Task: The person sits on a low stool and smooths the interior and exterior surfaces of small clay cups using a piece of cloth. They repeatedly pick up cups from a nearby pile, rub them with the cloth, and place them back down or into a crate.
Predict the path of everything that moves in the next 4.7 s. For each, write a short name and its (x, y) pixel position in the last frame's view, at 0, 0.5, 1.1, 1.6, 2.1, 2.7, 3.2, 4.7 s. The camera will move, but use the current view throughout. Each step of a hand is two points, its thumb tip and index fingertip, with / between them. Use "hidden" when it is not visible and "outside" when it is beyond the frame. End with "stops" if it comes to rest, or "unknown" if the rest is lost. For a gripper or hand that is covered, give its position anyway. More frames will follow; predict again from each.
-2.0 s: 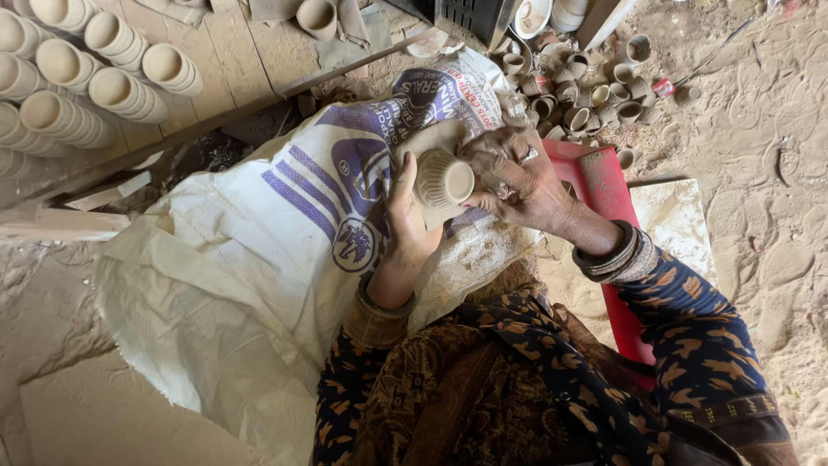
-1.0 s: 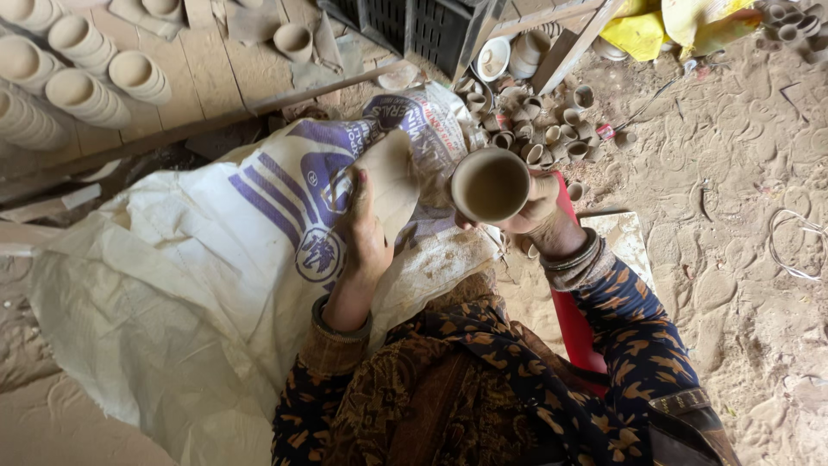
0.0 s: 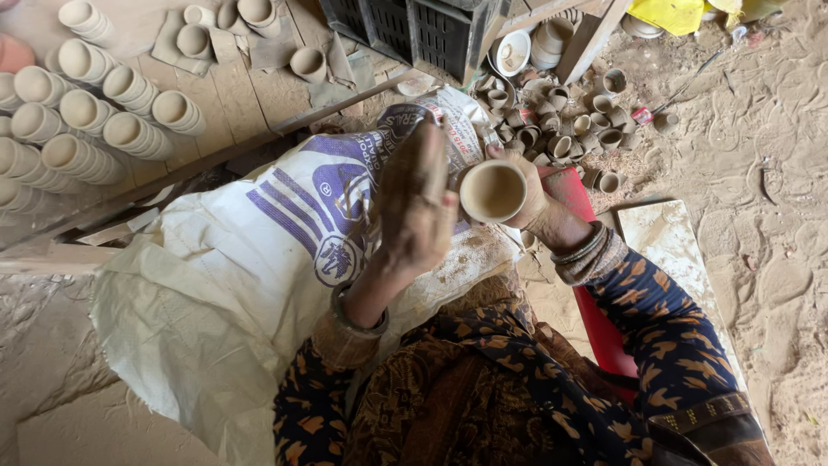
ribbed clay cup: (493, 192) (484, 209) (480, 206) (476, 237) (474, 212) (467, 218) (475, 222) (502, 191)
beige smoothing cloth: (427, 168) (455, 193) (450, 196) (439, 231) (450, 204) (452, 195) (454, 206) (426, 220)
left hand: (449, 190)/(433, 139) (471, 187)/(467, 153) (472, 194)/(466, 161) (511, 254)/(517, 214) (466, 214)/(463, 172) (455, 194)/(477, 179) (450, 207)/(466, 185) (397, 193)/(406, 183)
right hand: (500, 150)/(469, 183) (474, 206)/(469, 198) (469, 213)/(468, 204) (496, 230)/(487, 213) (447, 185)/(484, 145) (468, 232)/(470, 197) (468, 219)/(476, 219) (516, 153)/(484, 165)

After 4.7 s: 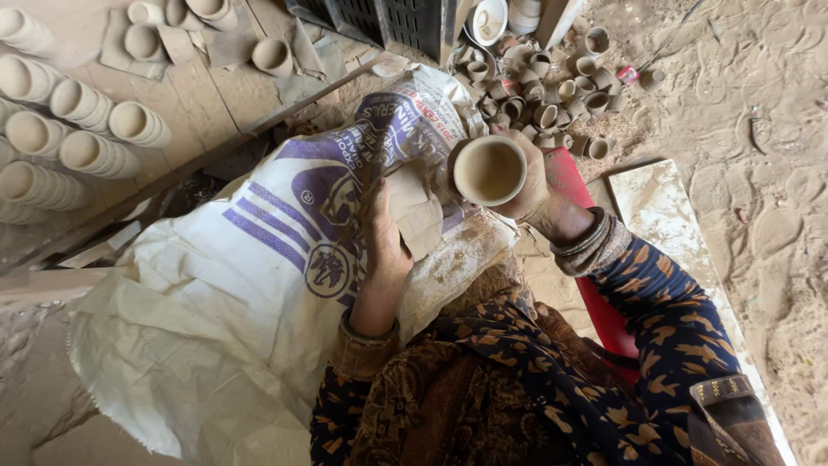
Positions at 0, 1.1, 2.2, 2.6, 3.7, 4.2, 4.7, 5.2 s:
ribbed clay cup: (489, 171) (443, 179) (447, 146) (468, 144) (442, 163) hidden hidden hidden
beige smoothing cloth: (413, 207) (394, 214) (396, 212) (396, 208) (389, 177) (221, 232) (88, 276) (106, 279)
left hand: (379, 182)/(389, 170) (354, 206)/(376, 170) (373, 209)/(389, 175) (369, 203)/(386, 178) (413, 174)/(417, 172) (266, 69)/(255, 70) (56, 240)/(37, 247) (59, 245)/(60, 252)
right hand: (501, 129)/(468, 144) (446, 215)/(443, 140) (488, 126)/(440, 149) (482, 138)/(452, 162) (445, 195)/(458, 167) (452, 163)/(459, 90) (437, 155)/(434, 99) (441, 150)/(436, 104)

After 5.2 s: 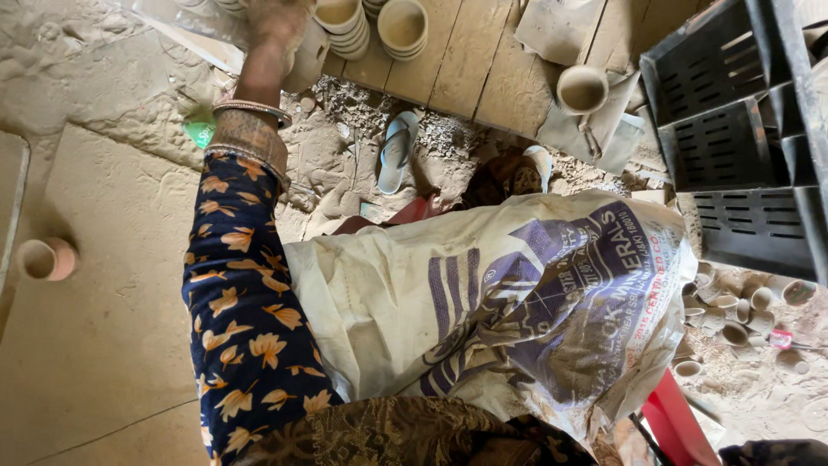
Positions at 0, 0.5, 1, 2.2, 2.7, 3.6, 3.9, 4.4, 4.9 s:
beige smoothing cloth: (305, 58) (387, 103) (484, 155) (460, 163) (438, 183) stops
ribbed clay cup: hidden hidden hidden hidden outside (650, 6) (665, 23) (654, 23) (574, 55)
small clay cup: outside outside outside outside outside (627, 8) (629, 17) (626, 13) (550, 55)
left hand: outside/(300, 3) (323, 0)/(311, 25) (498, 166)/(480, 161) (479, 151)/(472, 163) (447, 161)/(452, 168) (458, 181)/(460, 191) stops
right hand: (707, 283)/(755, 248) (723, 288)/(760, 255) (766, 339)/(796, 310) (799, 247)/(798, 217) (578, 16)/outside outside outside/(616, 5) (674, 11)/(611, 2) (536, 83)/(555, 25)

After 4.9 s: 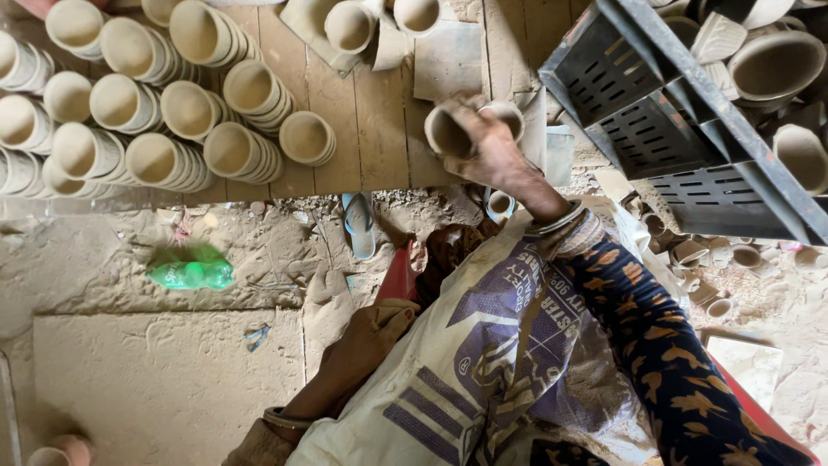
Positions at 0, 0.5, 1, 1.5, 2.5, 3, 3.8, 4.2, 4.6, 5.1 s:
beige smoothing cloth: (392, 316) (394, 318) (396, 311) (403, 299) (398, 325) outside (603, 446) outside outside (581, 435)
ribbed clay cup: (474, 132) (546, 143) (602, 193) (602, 214) (720, 464) (687, 454) (600, 428) (625, 460) outside (589, 427)
left hand: (409, 313)/(415, 313) (408, 314)/(416, 313) (411, 305)/(418, 307) (419, 298)/(424, 300) (407, 327)/(412, 302) outside outside outside outside (604, 411)/(623, 374)
right hand: (448, 163)/(441, 105) (579, 108)/(507, 126) (638, 152)/(548, 158) (558, 257)/(600, 167) outside/(732, 371) (678, 413)/(622, 342) (592, 397)/(558, 383) (566, 375)/(556, 342) (557, 398)/(543, 362) (561, 390)/(560, 348)

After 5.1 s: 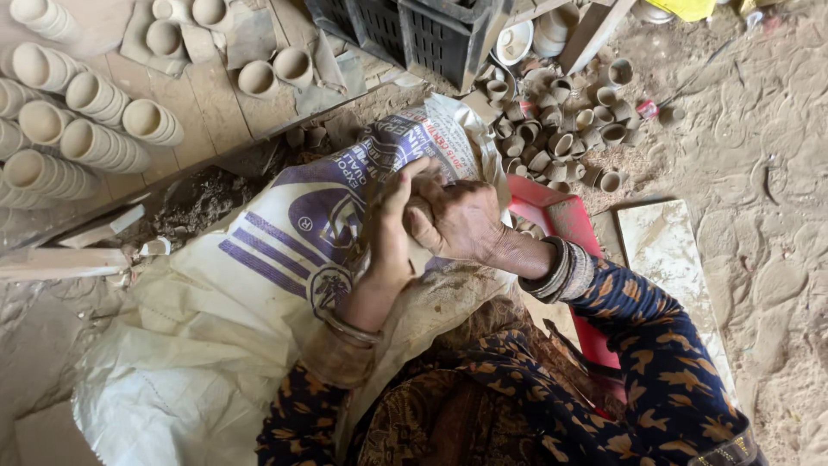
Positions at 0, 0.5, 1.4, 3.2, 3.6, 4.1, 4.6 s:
beige smoothing cloth: (411, 214) (410, 228) (405, 199) (405, 209) (424, 224) (431, 236) (410, 207)
ribbed clay cup: (427, 214) (437, 227) (443, 210) (443, 226) (461, 220) (461, 238) (426, 219)
left hand: (402, 175)/(422, 154) (457, 238)/(459, 204) (415, 186)/(433, 167) (417, 213)/(415, 174) (444, 218)/(438, 183) (466, 247)/(466, 211) (420, 175)/(441, 156)
right hand: (419, 214)/(419, 192) (429, 212)/(424, 223) (438, 200)/(437, 201) (477, 193)/(444, 191) (458, 196)/(454, 209) (453, 203)/(448, 228) (424, 220)/(439, 209)

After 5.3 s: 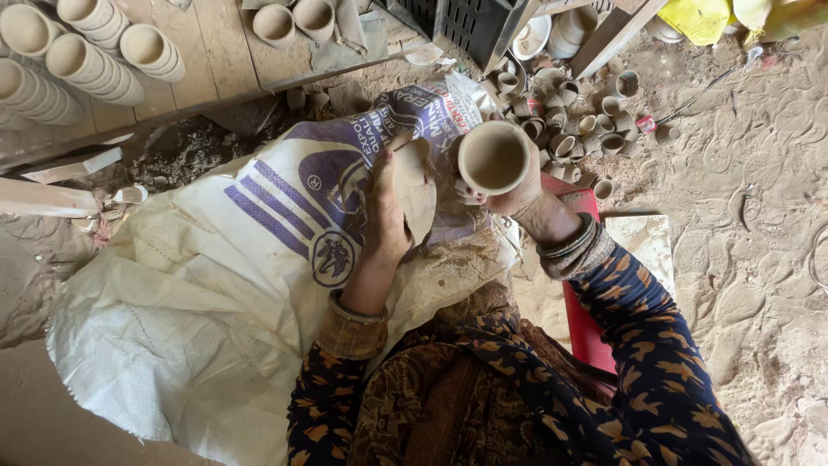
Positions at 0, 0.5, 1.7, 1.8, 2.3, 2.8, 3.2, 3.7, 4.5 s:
beige smoothing cloth: (414, 189) (403, 179) (459, 202) (460, 198) (417, 176) (409, 165) (458, 209) (445, 193) (400, 203)
ribbed clay cup: (494, 158) (474, 165) (475, 170) (470, 165) (462, 155) (472, 178) (480, 174) (478, 151) (494, 157)
left hand: (384, 156)/(411, 139) (391, 158)/(392, 132) (467, 181)/(475, 174) (485, 199)/(478, 178) (472, 188)/(483, 167) (473, 181)/(477, 178) (497, 202)/(490, 200) (460, 199)/(477, 188) (394, 204)/(393, 180)
right hand: (516, 117)/(473, 150) (501, 118)/(468, 127) (488, 158)/(479, 145) (466, 142)/(455, 138) (490, 126)/(460, 136) (496, 138)/(456, 148) (475, 165)/(475, 152) (470, 147)/(479, 125) (512, 107)/(461, 141)

